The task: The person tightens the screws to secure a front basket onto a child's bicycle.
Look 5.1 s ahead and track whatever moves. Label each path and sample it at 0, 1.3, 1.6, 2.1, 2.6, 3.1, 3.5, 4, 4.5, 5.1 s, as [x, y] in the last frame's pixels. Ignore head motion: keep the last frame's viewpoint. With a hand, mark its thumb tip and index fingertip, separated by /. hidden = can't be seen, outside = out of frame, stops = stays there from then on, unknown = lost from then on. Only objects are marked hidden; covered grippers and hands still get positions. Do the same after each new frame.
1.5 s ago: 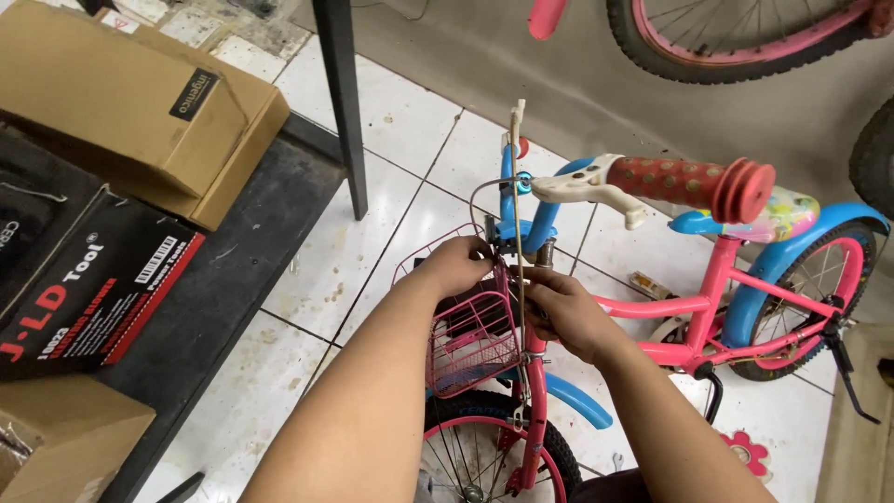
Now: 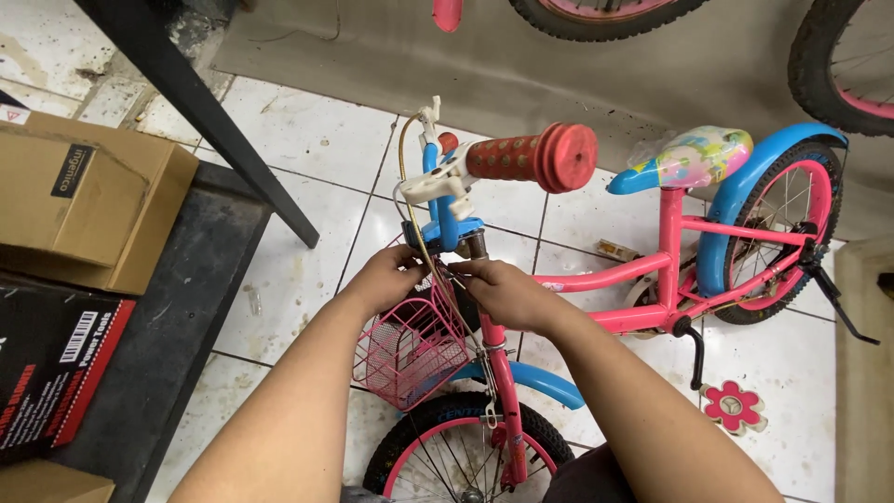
small silver wrench: hidden [474, 263] [540, 221] [482, 213] hidden hidden hidden hidden hidden [487, 214]
right hand: [472, 278]/[455, 268] [506, 274]/[481, 262] [537, 239]/[537, 245] [447, 271]/[478, 243] [430, 270]/[440, 239] [427, 271]/[440, 238] [428, 270]/[442, 238] [426, 271]/[441, 240] [430, 269]/[443, 239] [448, 255]/[473, 236]

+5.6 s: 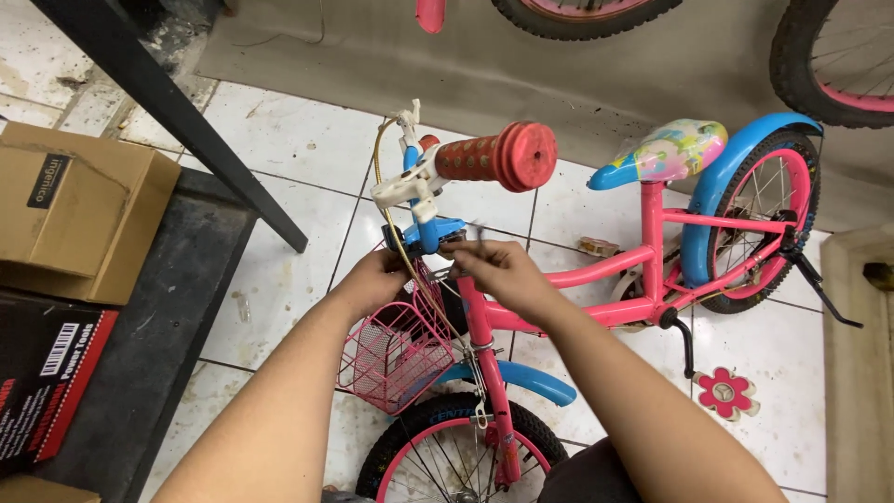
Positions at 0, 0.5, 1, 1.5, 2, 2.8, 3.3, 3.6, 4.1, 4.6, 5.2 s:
small silver wrench: [472, 240] [449, 258] [449, 257] hidden hidden hidden hidden hidden hidden [458, 255] [459, 255]
right hand: [458, 258]/[448, 251] [433, 279]/[431, 271] [433, 269]/[432, 270] [437, 267]/[438, 269] stops

